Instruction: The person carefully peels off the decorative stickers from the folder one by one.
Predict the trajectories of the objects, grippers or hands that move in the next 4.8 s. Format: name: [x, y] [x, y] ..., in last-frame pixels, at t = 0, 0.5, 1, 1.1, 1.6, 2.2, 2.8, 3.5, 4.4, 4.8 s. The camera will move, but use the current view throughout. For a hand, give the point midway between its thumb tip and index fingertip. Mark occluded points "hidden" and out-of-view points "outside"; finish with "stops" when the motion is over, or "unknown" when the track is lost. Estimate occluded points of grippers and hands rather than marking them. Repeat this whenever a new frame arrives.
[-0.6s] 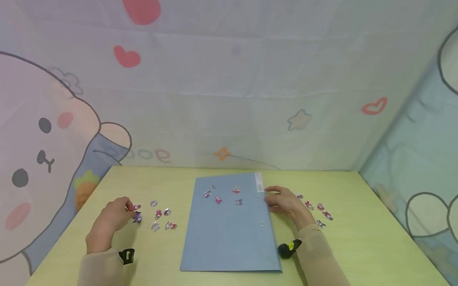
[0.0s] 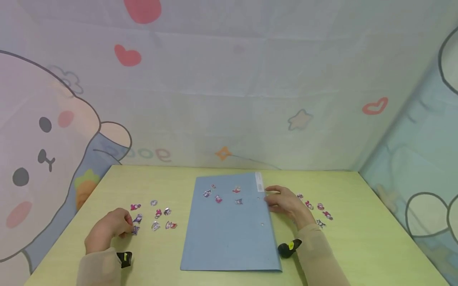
purple and white cartoon sticker: [207, 193] [207, 193] [207, 193] [207, 193] [207, 193] [207, 193] [209, 193] [208, 194] [191, 191] [179, 203]
left hand: [145, 221] [141, 222] [141, 218] [143, 216] [185, 200] [213, 189] [216, 190] [215, 189] [200, 188] [190, 197]

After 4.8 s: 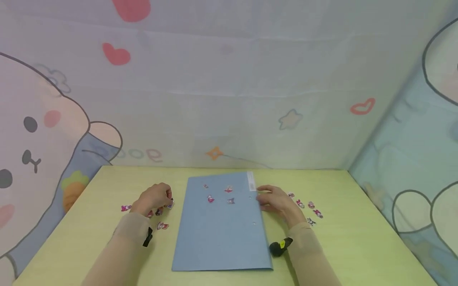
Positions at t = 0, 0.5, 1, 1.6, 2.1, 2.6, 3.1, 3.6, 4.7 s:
bright pink cartoon sticker: [210, 199] [210, 199] [210, 199] [210, 199] [210, 199] [211, 201] [210, 200] [210, 202] [178, 196]
left hand: [182, 197] [183, 200] [182, 198] [203, 191] [215, 195] [216, 195] [217, 194] [218, 194] [188, 190]

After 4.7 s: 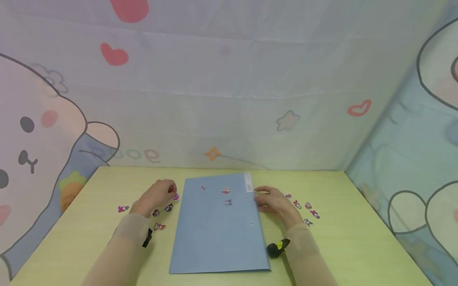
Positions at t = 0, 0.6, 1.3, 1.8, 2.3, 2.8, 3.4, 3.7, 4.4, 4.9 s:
bright pink cartoon sticker: [175, 197] [159, 203] stops
left hand: [186, 190] [171, 196] [169, 194] [185, 191] [217, 195] [234, 197] [237, 198] [237, 199] [237, 197] [232, 192]

